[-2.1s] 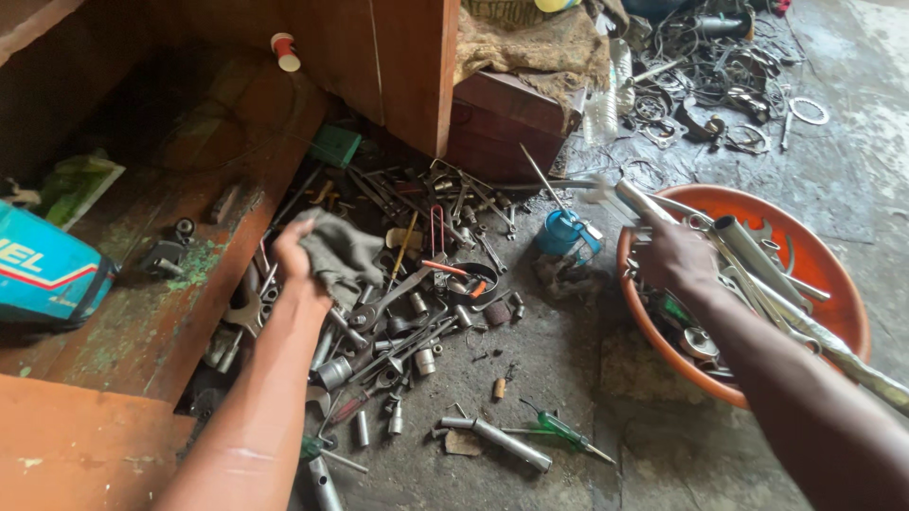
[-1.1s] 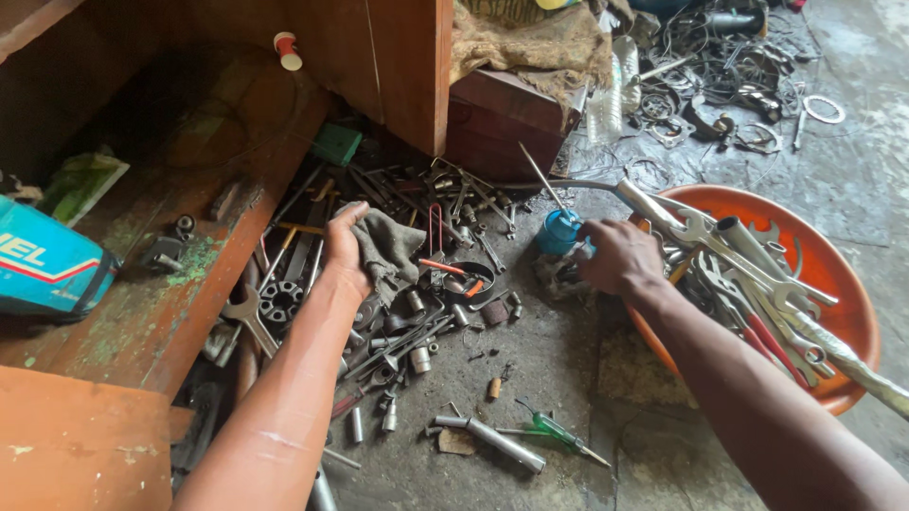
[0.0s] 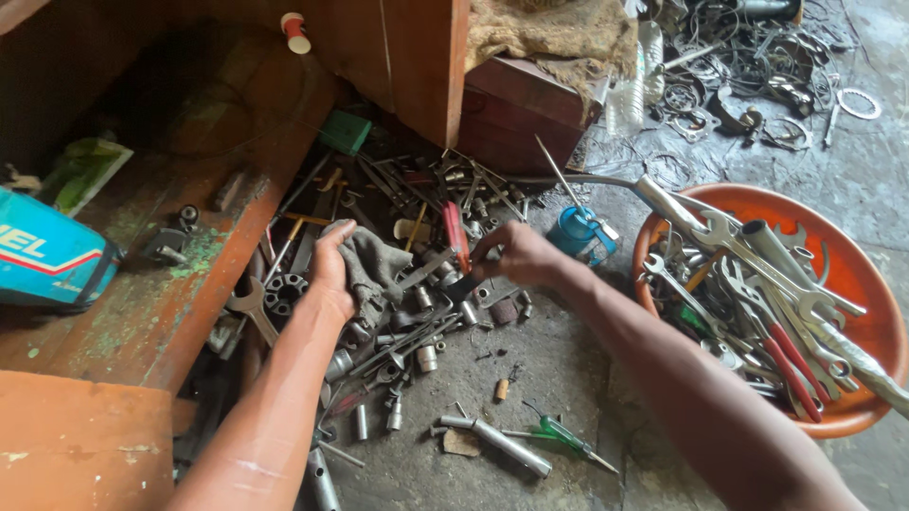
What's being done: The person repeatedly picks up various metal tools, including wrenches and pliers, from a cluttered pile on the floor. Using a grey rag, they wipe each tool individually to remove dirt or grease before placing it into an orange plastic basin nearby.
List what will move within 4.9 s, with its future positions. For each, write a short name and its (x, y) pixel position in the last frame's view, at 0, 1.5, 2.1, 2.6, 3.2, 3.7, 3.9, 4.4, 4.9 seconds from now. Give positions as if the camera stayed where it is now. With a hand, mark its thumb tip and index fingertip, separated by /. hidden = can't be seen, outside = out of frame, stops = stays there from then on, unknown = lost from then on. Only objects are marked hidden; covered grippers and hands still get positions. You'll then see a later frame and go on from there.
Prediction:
grey rag: (372, 273) (448, 247) (443, 263) (459, 292) (476, 300) (464, 295) (421, 288) (450, 278) (445, 274)
red-handled band filter wrench: (463, 267) (480, 220) (478, 228) (503, 242) (519, 253) (497, 250) (436, 253) (448, 227) (457, 242)
left hand: (351, 220)/(361, 236) (475, 240)/(470, 264) (440, 206)/(480, 227) (449, 249)/(481, 286) (503, 321)/(485, 319) (479, 335)/(478, 298) (449, 267)/(452, 267) (434, 229)/(465, 252) (448, 260)/(462, 270)
right hand: (476, 274)/(470, 269) (550, 170)/(540, 188) (546, 166)/(530, 174) (568, 159)/(574, 183) (549, 196)/(540, 203) (509, 212)/(516, 219) (583, 189)/(562, 208) (466, 255)/(454, 242) (475, 251)/(465, 250)

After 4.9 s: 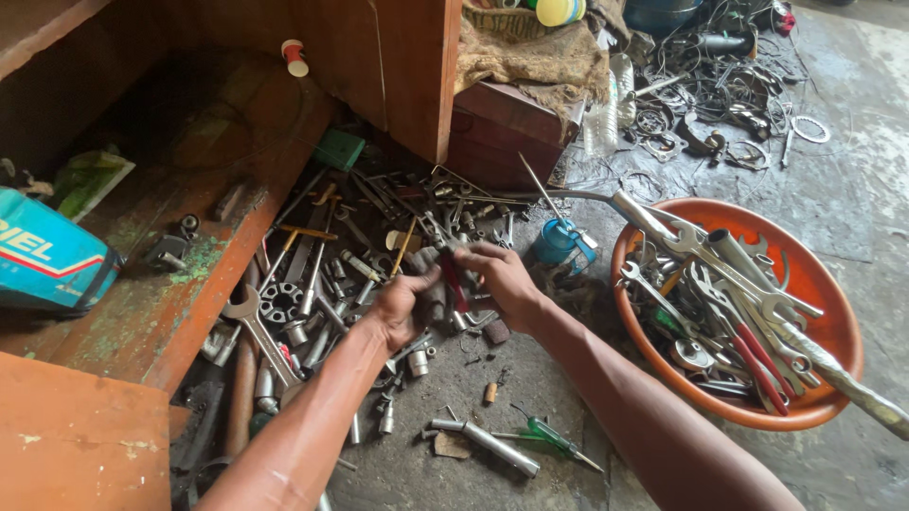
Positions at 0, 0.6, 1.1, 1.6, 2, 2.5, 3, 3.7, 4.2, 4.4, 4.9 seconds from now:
grey rag: (433, 281) (458, 305) (429, 285) (478, 268) (455, 246) (513, 216) (479, 246) (500, 241) (483, 246) (461, 274) (455, 268)
red-handled band filter wrench: (445, 251) (468, 248) (475, 233) (499, 228) (421, 234) (393, 248) (437, 238) (444, 264) (408, 265) (410, 260) (420, 261)
left hand: (437, 268)/(450, 276) (438, 257)/(451, 280) (439, 247)/(462, 257) (396, 261)/(397, 288) (417, 232)/(446, 240) (388, 249)/(399, 264) (435, 239)/(439, 269) (440, 299)/(440, 299) (391, 296)/(395, 298) (402, 285)/(394, 251) (427, 268)/(440, 242)
right hand: (462, 258)/(452, 257) (467, 257)/(460, 264) (483, 223)/(477, 237) (479, 211)/(489, 221) (446, 281)/(435, 272) (522, 176)/(508, 160) (450, 285)/(455, 263) (498, 267)/(487, 259) (491, 267)/(478, 257) (477, 266)/(467, 270) (468, 266)/(464, 267)

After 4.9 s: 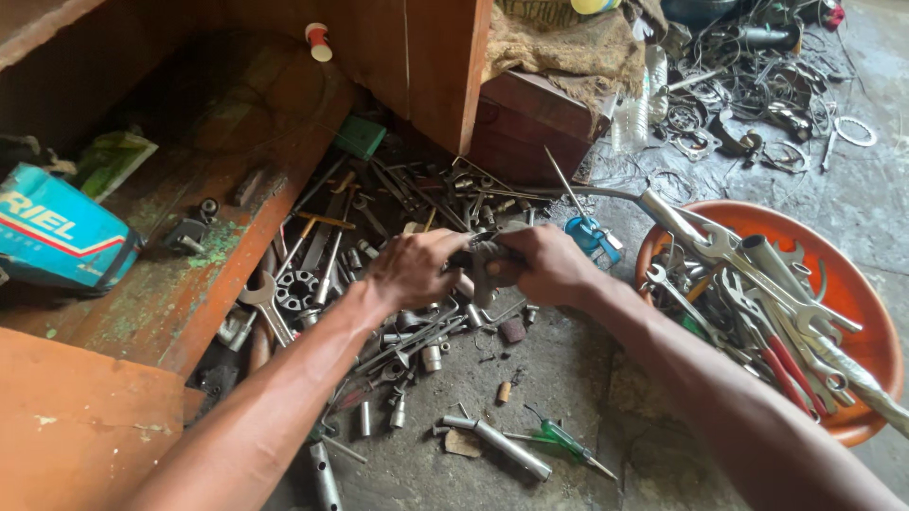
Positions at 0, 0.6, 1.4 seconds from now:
grey rag: (483, 267) (503, 251) (501, 223)
red-handled band filter wrench: (447, 258) (415, 258) (455, 238)
left hand: (453, 265)/(468, 240) (479, 239)/(484, 242) (394, 166)/(404, 201)
right hand: (497, 266)/(492, 266) (495, 219)/(489, 229) (527, 199)/(505, 210)

